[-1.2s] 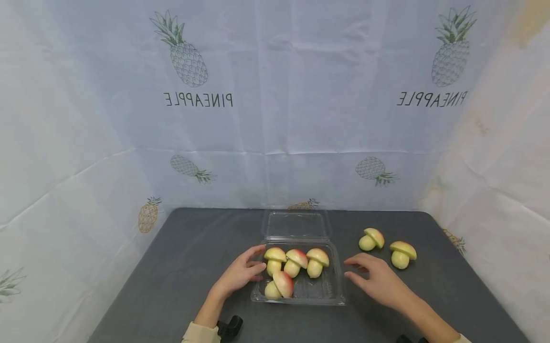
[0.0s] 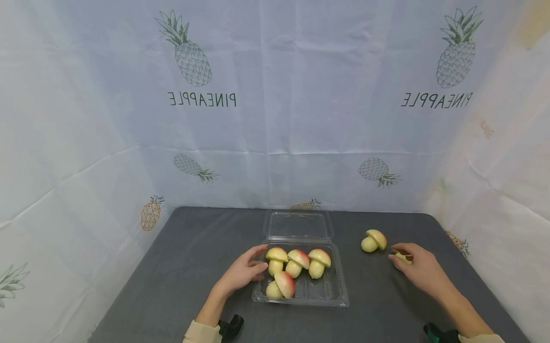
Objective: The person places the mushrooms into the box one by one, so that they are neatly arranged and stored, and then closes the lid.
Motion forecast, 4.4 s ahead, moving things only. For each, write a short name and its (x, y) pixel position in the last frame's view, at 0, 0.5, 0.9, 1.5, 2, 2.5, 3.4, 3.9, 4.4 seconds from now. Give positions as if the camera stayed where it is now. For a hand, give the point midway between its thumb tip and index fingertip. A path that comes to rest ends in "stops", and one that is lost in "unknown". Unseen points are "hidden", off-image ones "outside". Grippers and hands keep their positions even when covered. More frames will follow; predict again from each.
yellow and red toy mushroom: (404, 255) (404, 256) (404, 256) (402, 256) (394, 257) (380, 258) (352, 263) (338, 268) (320, 274)
right hand: (393, 257) (405, 248) (408, 247) (405, 248) (397, 249) (383, 250) (353, 256) (336, 261) (318, 267)

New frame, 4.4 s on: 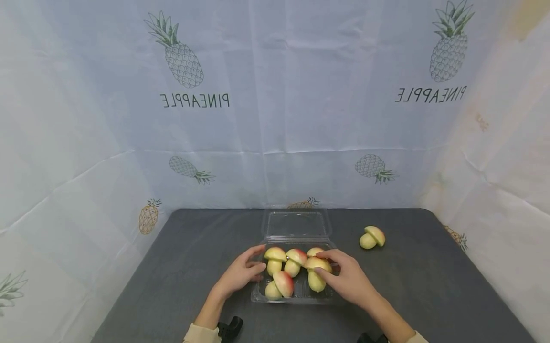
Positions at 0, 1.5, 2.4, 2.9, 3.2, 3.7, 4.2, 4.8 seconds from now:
yellow and red toy mushroom: (318, 272) (303, 283) stops
right hand: (315, 266) (304, 278) (334, 265) (349, 254) (358, 248) (368, 241) (376, 230) (376, 232)

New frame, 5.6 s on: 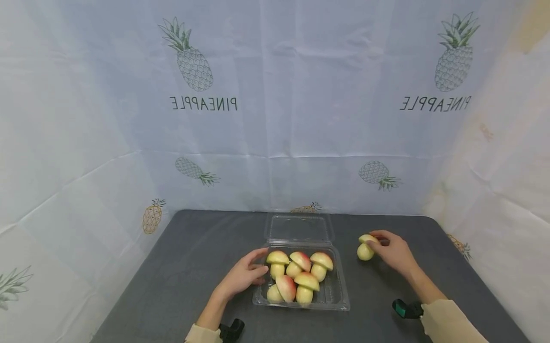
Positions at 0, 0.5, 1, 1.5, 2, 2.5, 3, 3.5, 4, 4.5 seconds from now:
yellow and red toy mushroom: (367, 247) (360, 251) (353, 255) (345, 262) (334, 271) (327, 280) (327, 282) (327, 281) (326, 282) (322, 289)
right hand: (372, 241) (363, 244) (355, 249) (345, 257) (333, 266) (324, 276) (322, 279) (321, 277) (321, 281) (321, 290)

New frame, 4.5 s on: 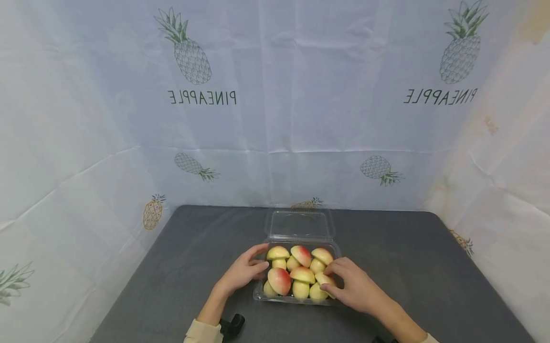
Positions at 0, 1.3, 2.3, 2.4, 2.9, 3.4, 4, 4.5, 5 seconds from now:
right hand: (322, 287) (334, 243) (335, 229) (335, 230) (334, 232) (335, 229) (339, 227) (340, 230) (341, 235)

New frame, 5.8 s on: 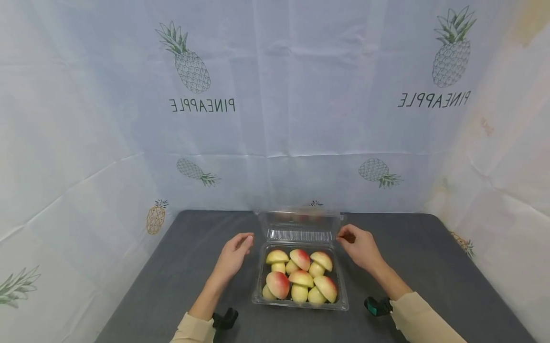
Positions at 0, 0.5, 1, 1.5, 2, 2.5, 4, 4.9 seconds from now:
yellow and red toy mushroom: (300, 286) (300, 286) (300, 286) (300, 286) (300, 286) (300, 286) (300, 286) (305, 273)
yellow and red toy mushroom: (322, 291) (322, 291) (322, 291) (322, 291) (322, 291) (322, 291) (322, 291) (327, 277)
left hand: (252, 238) (252, 224) (256, 235) (255, 245) (256, 260) (258, 274) (259, 286) (265, 277)
right hand: (338, 242) (339, 246) (343, 246) (347, 250) (345, 265) (343, 279) (344, 303) (349, 296)

